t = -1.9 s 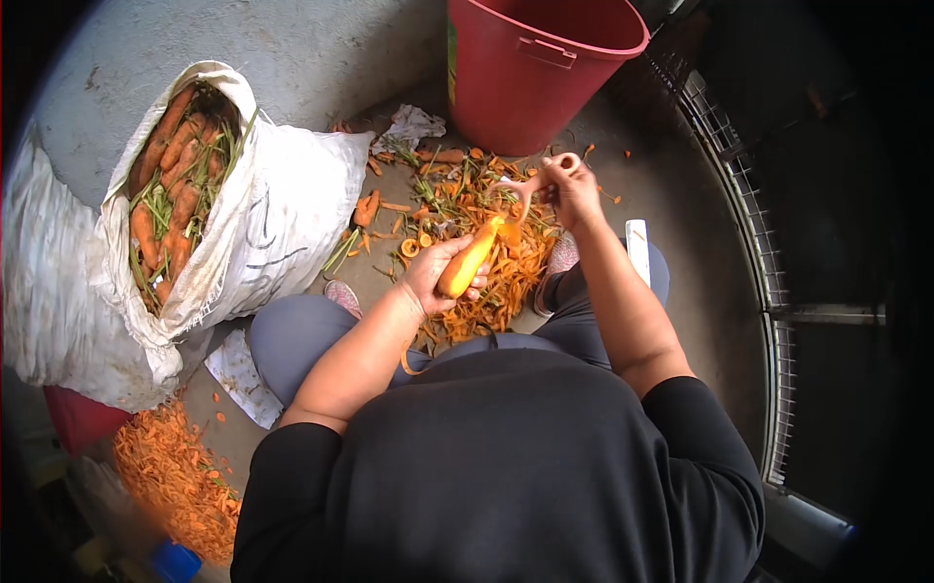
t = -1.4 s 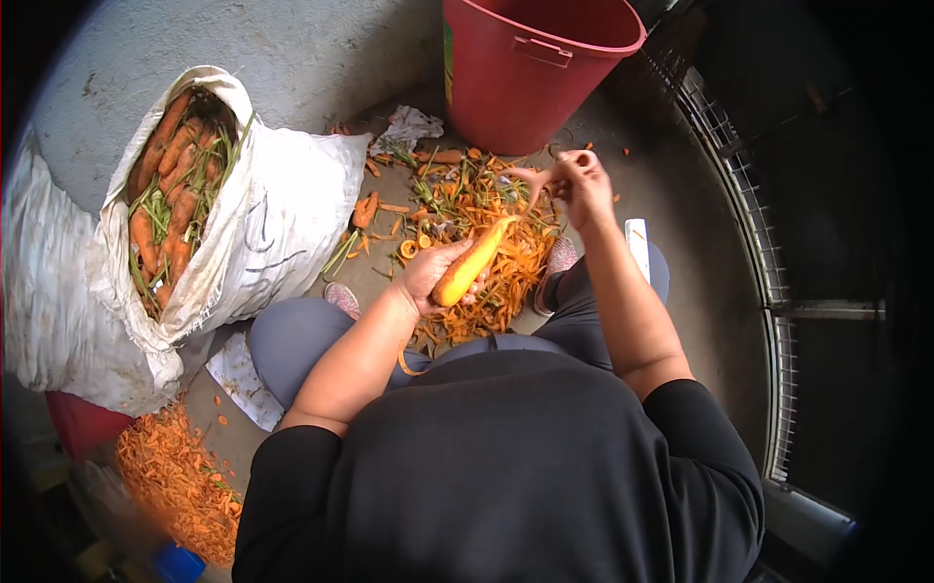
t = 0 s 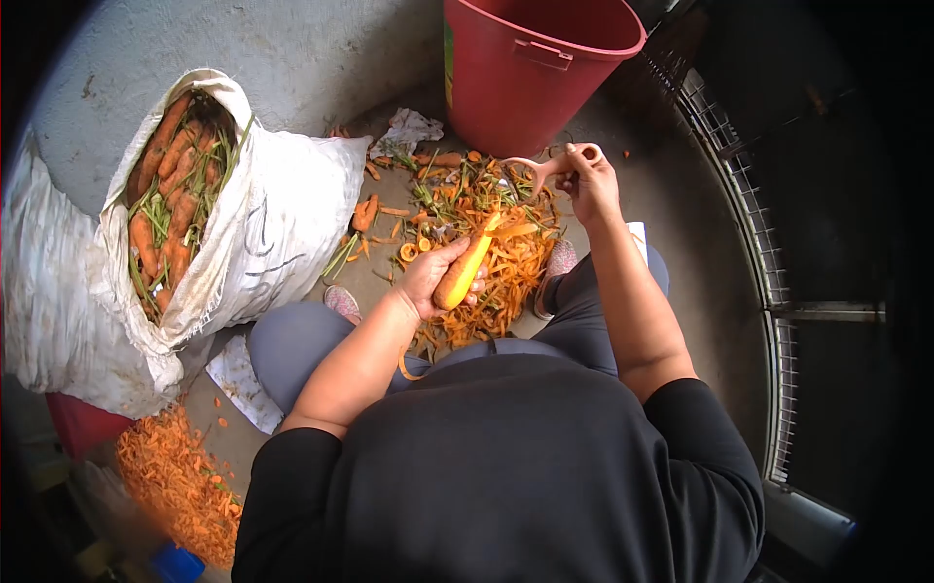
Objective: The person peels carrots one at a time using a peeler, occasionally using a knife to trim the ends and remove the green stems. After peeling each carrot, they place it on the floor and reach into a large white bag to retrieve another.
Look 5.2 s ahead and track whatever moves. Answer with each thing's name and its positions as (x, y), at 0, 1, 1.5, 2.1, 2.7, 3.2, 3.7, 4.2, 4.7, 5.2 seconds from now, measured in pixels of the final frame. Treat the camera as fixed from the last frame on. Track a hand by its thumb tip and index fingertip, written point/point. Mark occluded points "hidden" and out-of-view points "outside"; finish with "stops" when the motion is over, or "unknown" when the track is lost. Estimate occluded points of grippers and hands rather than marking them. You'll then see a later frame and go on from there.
pink Y-shaped peeler: (550, 168) (518, 208) (505, 215) (476, 253) (473, 240) (558, 159) (531, 191) (498, 250) (507, 249) (531, 224)
small carrot without stems: (466, 267) (459, 264) (456, 267) (456, 263) (456, 260) (444, 240) (472, 249) (468, 248) (476, 291) (481, 294)
left hand: (465, 240)/(487, 248) (457, 237)/(483, 243) (455, 233)/(481, 241) (457, 228)/(486, 240) (449, 230)/(472, 244) (438, 209)/(470, 211) (471, 217)/(497, 229) (459, 224)/(487, 234) (469, 249)/(495, 259) (478, 259)/(500, 268)
right hand: (566, 148)/(566, 150) (535, 175)/(535, 174) (520, 182)/(518, 182) (486, 223)/(485, 224) (488, 196)/(489, 205) (571, 128)/(580, 137) (538, 140)/(550, 151) (501, 194)/(515, 198) (509, 198)/(520, 203) (545, 179)/(554, 186)

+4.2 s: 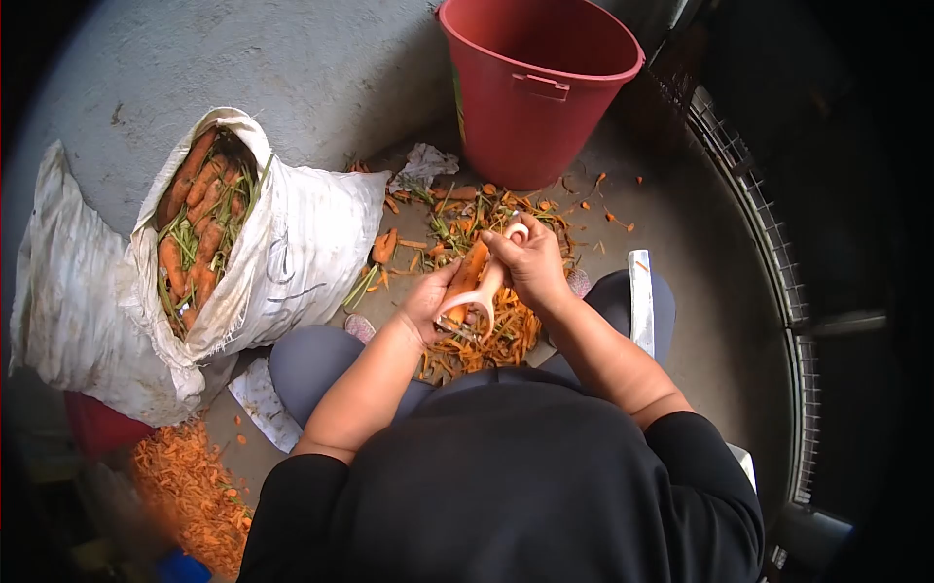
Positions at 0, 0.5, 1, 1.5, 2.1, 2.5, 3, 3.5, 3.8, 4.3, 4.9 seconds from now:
pink Y-shaped peeler: (490, 281) (501, 280) (526, 255) (549, 221) (517, 264) (536, 226) (550, 214) (553, 225) (555, 231) (534, 250) (515, 257)
small carrot without stems: (466, 280) (472, 320) (478, 323) (475, 323) (471, 320) (476, 320) (478, 322) (476, 326) (476, 330) (472, 333) (469, 316)
left hand: (456, 258)/(484, 266) (464, 280)/(490, 290) (474, 290)/(496, 298) (472, 295)/(501, 296) (467, 291)/(492, 297) (472, 293)/(498, 300) (475, 292)/(500, 297) (473, 293)/(498, 301) (478, 301)/(503, 304) (473, 303)/(499, 305) (465, 288)/(491, 282)
right hand: (491, 228)/(505, 232) (501, 231)/(513, 236) (537, 211)/(547, 217) (565, 185)/(573, 195) (526, 216)/(537, 219) (548, 193)/(560, 198) (561, 181)/(569, 190) (567, 191)/(576, 196) (567, 200)/(576, 204) (539, 213)/(548, 219) (522, 255)/(535, 256)

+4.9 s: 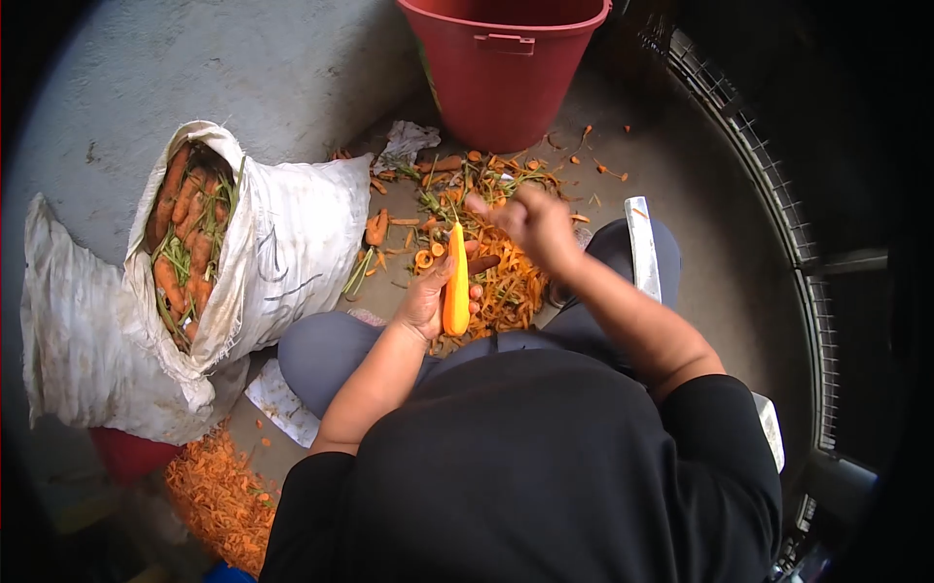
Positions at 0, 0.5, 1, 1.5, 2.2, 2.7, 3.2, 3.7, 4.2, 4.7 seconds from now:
pink Y-shaped peeler: (496, 216) (450, 256) (443, 258) (454, 236) (450, 248) (447, 257) (426, 240) (416, 222) (365, 36) (172, 252)
small carrot without stems: (457, 283) (452, 287) (448, 295) (433, 270) (442, 266) (470, 256) (469, 246) (451, 233) outside hidden
large knife with black handle: (645, 258) (642, 285) (520, 271) (440, 263) (431, 236) (490, 219) (548, 299) (519, 265) (500, 237) (632, 209)
left hand: (448, 254)/(476, 245) (463, 268)/(477, 262) (467, 269)/(469, 274) (420, 220)/(447, 228) (424, 223)/(450, 225) (461, 266)/(470, 278) (474, 263)/(458, 246) (450, 244)/(441, 237) (406, 43)/(403, 51) (192, 262)/(180, 253)
right hand: (503, 212)/(516, 212) (644, 329)/(668, 311) (568, 314)/(568, 296) (475, 298)/(497, 278) (438, 295)/(467, 232) (492, 238)/(484, 245) (498, 220)/(495, 255) (502, 228)/(513, 265) (495, 231)/(508, 261) (615, 248)/(641, 229)

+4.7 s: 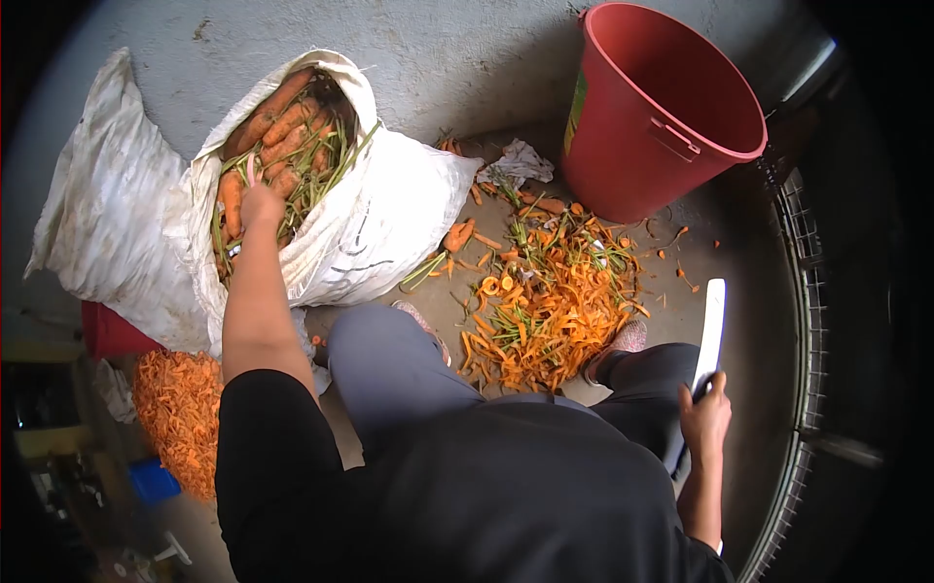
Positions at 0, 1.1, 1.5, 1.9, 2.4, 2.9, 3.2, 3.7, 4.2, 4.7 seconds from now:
pink Y-shaped peeler: (252, 178) (282, 159) (187, 148) (332, 147) (486, 273) (577, 282) (568, 263) (648, 265) (590, 284) (688, 197)
large knife with black handle: (709, 354) (697, 382) (701, 394) stops
long carrot with green stems: hidden hidden (244, 195) (463, 171) (668, 283) (552, 238) (538, 242) (541, 227) (549, 241) (563, 282)
left hand: (270, 199)/(261, 182) (291, 167)/(291, 165) (220, 137)/(198, 125) (345, 132)/(337, 115) (518, 295)/(505, 290) (558, 315)/(561, 286) (548, 301)/(564, 269) (533, 267)/(535, 243) (523, 245)/(552, 255) (535, 279)/(556, 295)
right hand: (686, 389)/(712, 382) (666, 406)/(686, 394) (652, 386)/(669, 374) (572, 280)/(534, 291) (667, 269)/(667, 272) (601, 252)/(583, 265) (567, 278)/(534, 295) (645, 278)/(647, 274) (611, 263)/(612, 257) (700, 182)/(705, 186)

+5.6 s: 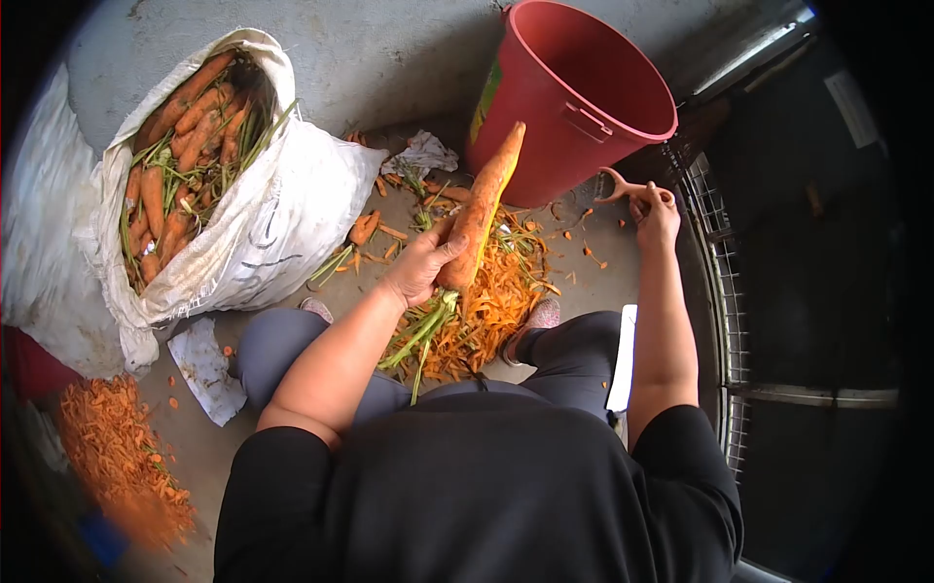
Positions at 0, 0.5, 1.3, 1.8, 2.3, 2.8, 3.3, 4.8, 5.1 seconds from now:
pink Y-shaped peeler: (632, 189) (528, 265) (526, 278) (558, 258) (572, 238) (477, 322) (586, 236) (579, 242) (523, 292)
long carrot with green stems: (479, 213) (480, 232) (457, 306) (459, 304) (451, 310) (455, 303) (455, 316) (464, 322) (458, 310)
left hand: (460, 233)/(475, 225) (454, 219)/(476, 238) (435, 285)/(456, 311) (428, 293)/(453, 322) (415, 304)/(438, 327) (438, 289)/(458, 306) (421, 308)/(439, 332) (432, 312)/(447, 327) (440, 293)/(460, 318)
right hand: (651, 183)/(652, 189) (553, 242)/(550, 242) (547, 256)/(544, 257) (583, 243)/(579, 245) (595, 228)/(593, 233) (492, 298)/(488, 296) (604, 224)/(605, 232) (594, 225)/(597, 232) (543, 273)/(544, 271)

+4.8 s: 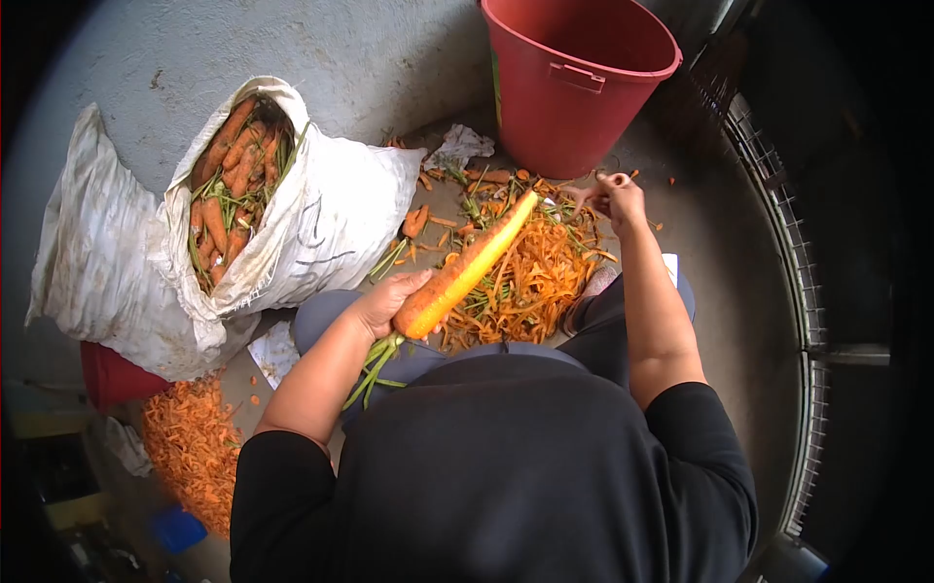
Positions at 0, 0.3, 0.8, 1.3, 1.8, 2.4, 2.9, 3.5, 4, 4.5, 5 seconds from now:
pink Y-shaped peeler: (590, 192) (489, 232) (516, 223) (476, 258) (506, 238) (525, 210) (558, 209) (469, 271) (604, 163) (465, 277) (622, 160)
long carrot with green stems: (461, 275) (455, 265) (453, 278) (452, 268) (454, 277) (458, 276) (446, 263) (464, 255) (462, 267) (468, 256) (457, 265)
left hand: (426, 267)/(449, 283) (434, 251)/(460, 273) (429, 264)/(448, 290) (437, 251)/(461, 275) (432, 263)/(451, 287) (431, 270)/(452, 290) (414, 257)/(441, 279) (439, 256)/(455, 276) (425, 268)/(449, 278) (439, 259)/(461, 280) (427, 273)/(450, 278)
right hand: (600, 172)/(606, 179) (504, 212)/(508, 211) (532, 194)/(532, 198) (489, 234)/(494, 236) (521, 210)/(522, 213) (548, 187)/(549, 190) (568, 191)/(571, 195) (479, 244)/(482, 248) (621, 150)/(623, 158) (475, 255)/(475, 256) (640, 148)/(643, 156)

